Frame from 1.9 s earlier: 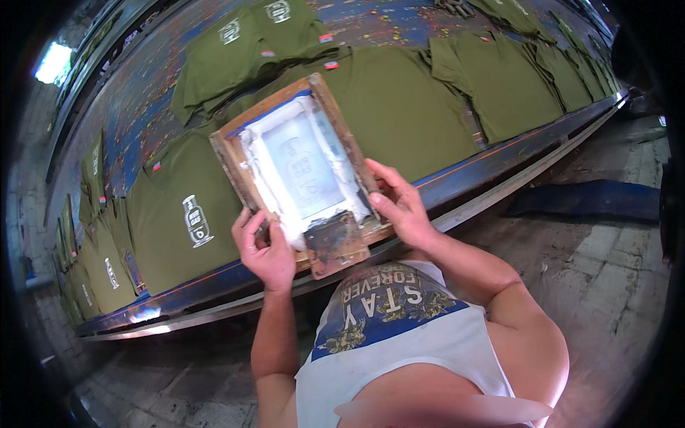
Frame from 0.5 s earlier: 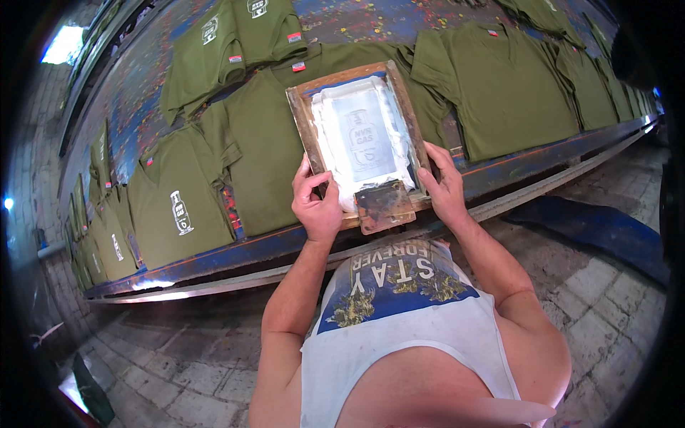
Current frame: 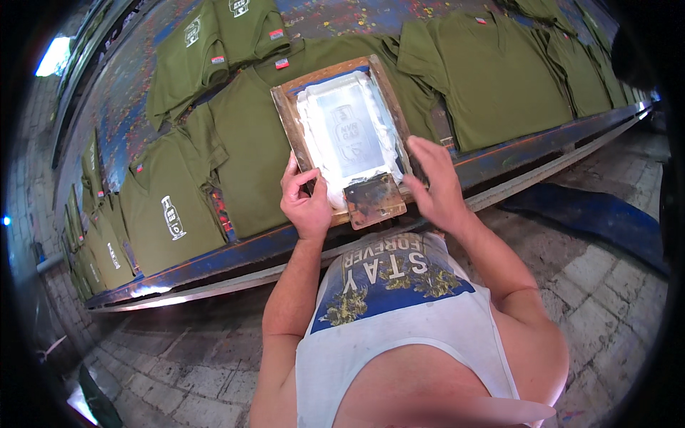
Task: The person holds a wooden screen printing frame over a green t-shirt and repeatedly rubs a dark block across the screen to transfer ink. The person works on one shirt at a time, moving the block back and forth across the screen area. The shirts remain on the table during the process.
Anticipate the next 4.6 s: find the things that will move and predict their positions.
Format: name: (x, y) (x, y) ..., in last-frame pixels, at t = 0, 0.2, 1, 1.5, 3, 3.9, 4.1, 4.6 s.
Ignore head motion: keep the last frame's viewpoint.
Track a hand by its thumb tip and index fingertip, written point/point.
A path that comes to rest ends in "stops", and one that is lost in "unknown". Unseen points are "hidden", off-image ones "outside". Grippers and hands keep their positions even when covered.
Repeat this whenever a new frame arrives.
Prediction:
dark squeegee block: (375, 200) (371, 199) (365, 181) (338, 90) (352, 134) (368, 190) (365, 188) (336, 114)
left hand: (322, 177)/(316, 171) (321, 175)/(315, 170) (308, 166)/(291, 146) (311, 167)/(289, 144) (307, 165)/(288, 141) stops
right hand: (407, 179)/(411, 143) (394, 218)/(376, 200) (382, 194)/(366, 178) (356, 93)/(334, 83) (369, 145)/(350, 132) (382, 202)/(365, 193) (385, 186)/(369, 180) (359, 115)/(337, 110)

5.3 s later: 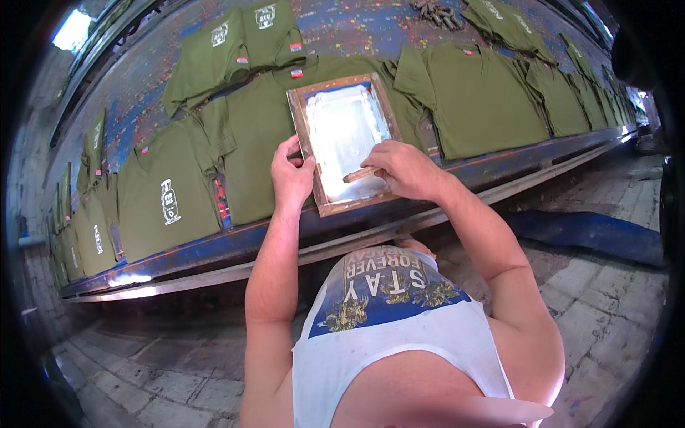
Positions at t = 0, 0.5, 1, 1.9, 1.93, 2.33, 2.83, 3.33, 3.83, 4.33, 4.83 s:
wooden screen printing frame: (346, 140) (340, 149) (338, 150) (342, 142) (342, 141) (344, 142) (342, 139) (410, 120) (511, 128) (497, 114) (494, 113)
dark squeegee block: (365, 172) (346, 133) (353, 162) (363, 189) (363, 189) (366, 195) (367, 207) (431, 190) (524, 177) (513, 160) (511, 160)
left hand: (311, 160)/(298, 139) (301, 168)/(287, 155) (300, 170)/(288, 158) (308, 163)/(295, 149) (309, 164)/(296, 149) (313, 169)/(305, 151) (314, 179)/(313, 167) (375, 161)/(368, 143) (496, 148)/(496, 132) (479, 135)/(480, 127) (476, 135)/(476, 130)
right hand: (383, 175)/(369, 169) (364, 139)/(344, 131) (372, 157)/(357, 155) (384, 196)/(364, 187) (383, 199)/(364, 190) (385, 200)/(376, 179) (400, 171)/(401, 149) (457, 156)/(455, 135) (539, 154)/(534, 144) (527, 139)/(524, 126) (525, 139)/(523, 125)

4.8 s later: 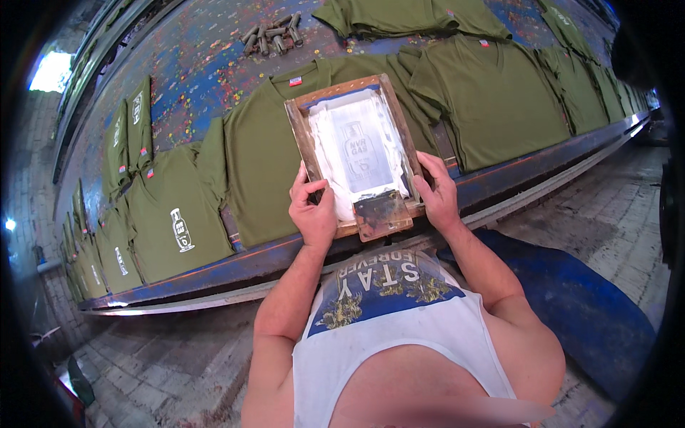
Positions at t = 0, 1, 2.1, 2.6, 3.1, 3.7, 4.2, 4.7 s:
dark squeegee block: (382, 215) (379, 200) (339, 108) (358, 130) (360, 161) (373, 198) (363, 159) (351, 118)
left hand: (329, 187)/(325, 182) (320, 171)/(301, 153) (320, 171)/(298, 152) (317, 176)/(295, 151) (295, 171)/(305, 150) (310, 175)/(306, 158) (308, 178)/(307, 161) (306, 171)/(308, 160)
right hand: (414, 180)/(417, 155) (399, 205)/(384, 194) (355, 114)/(336, 106) (373, 113)/(354, 120) (379, 163)/(358, 158) (398, 204)/(383, 194) (382, 172)/(365, 158) (369, 119)/(351, 113)

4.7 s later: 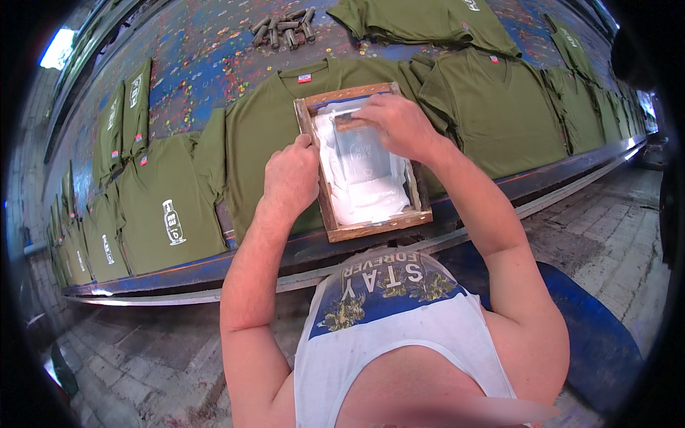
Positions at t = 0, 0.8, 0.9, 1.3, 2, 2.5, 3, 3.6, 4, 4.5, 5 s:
wooden screen printing frame: (362, 160) (361, 158) (361, 158) (357, 156) (357, 156) (362, 157) (361, 156) (359, 153) (357, 154) (451, 136) (530, 136)
dark squeegee block: (359, 121) (357, 115) (356, 107) (374, 203) (367, 160) (361, 127) (366, 145) (377, 219) (376, 227) (468, 208) (540, 187)
left hand: (308, 171)/(311, 160) (305, 165)/(309, 158) (304, 163)/(308, 155) (301, 165)/(306, 155) (296, 169)/(304, 153) (303, 167)/(309, 154) (316, 171)/(307, 148) (325, 184)/(321, 166) (323, 196)/(323, 188) (417, 179)/(413, 169) (512, 158)/(515, 147)
right hand: (376, 124)/(359, 116) (374, 120)/(357, 113) (373, 111)/(354, 102) (393, 206)/(374, 201) (386, 163)/(366, 158) (380, 128)/(362, 121) (383, 146)/(362, 140) (390, 231)/(381, 213) (411, 186)/(413, 158) (495, 173)/(491, 145) (556, 165)/(553, 149)

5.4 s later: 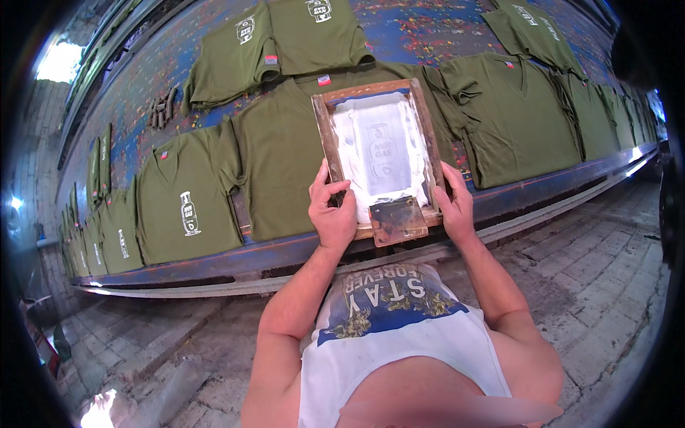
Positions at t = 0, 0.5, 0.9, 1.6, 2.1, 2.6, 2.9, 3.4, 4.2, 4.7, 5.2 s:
dark squeegee block: (398, 221) (398, 219) (396, 220) (391, 207) (397, 211) (380, 130) (374, 117) (394, 212) (379, 138) (388, 179) (376, 116)
left hand: (349, 190)/(348, 184) (347, 188)/(345, 184) (346, 188)/(343, 184) (337, 162)/(324, 145) (344, 159)/(331, 141) (338, 166)/(324, 147) (337, 169)/(323, 153) (337, 167)/(325, 151) (339, 171)/(326, 156) stops
right hand: (435, 189)/(440, 163) (429, 190)/(437, 160) (429, 189)/(437, 160) (407, 211)/(396, 202) (415, 220)/(400, 206) (395, 137)/(375, 124) (389, 123)/(368, 113) (408, 221)/(392, 209) (397, 146)/(380, 133) (404, 187)/(389, 176) (389, 119)/(375, 113)

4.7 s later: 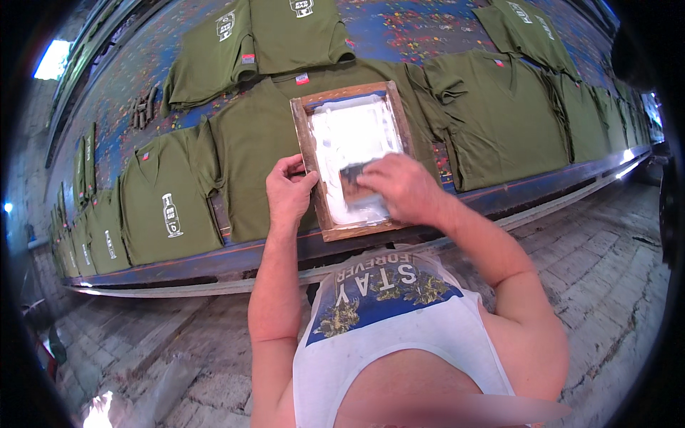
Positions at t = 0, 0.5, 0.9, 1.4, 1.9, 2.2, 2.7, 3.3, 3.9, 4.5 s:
wooden screen printing frame: (355, 158) (358, 159) (356, 159) (356, 159) (352, 159) (354, 156) (354, 153) (377, 147) (532, 149) (520, 132)
dark squeegee block: (365, 182) (354, 117) (368, 199) (352, 114) (359, 168) (371, 212) (374, 220) (394, 226) (541, 200) (537, 184)
left hand: (316, 173)/(305, 158) (316, 172)/(304, 157) (317, 172)/(306, 158) (313, 173)/(303, 161) (309, 173)/(299, 164) (313, 174)/(299, 159) (322, 183)/(311, 161) (332, 188)/(322, 172) (514, 169)/(520, 153) (504, 157)/(507, 149)
right hand: (382, 189)/(366, 179) (368, 119)/(353, 113) (389, 203)/(369, 195) (368, 116)/(350, 109) (377, 173)/(356, 168) (386, 223)/(368, 215) (405, 212)/(404, 188) (429, 189)/(431, 158) (557, 177)/(553, 161) (547, 164)/(547, 146)

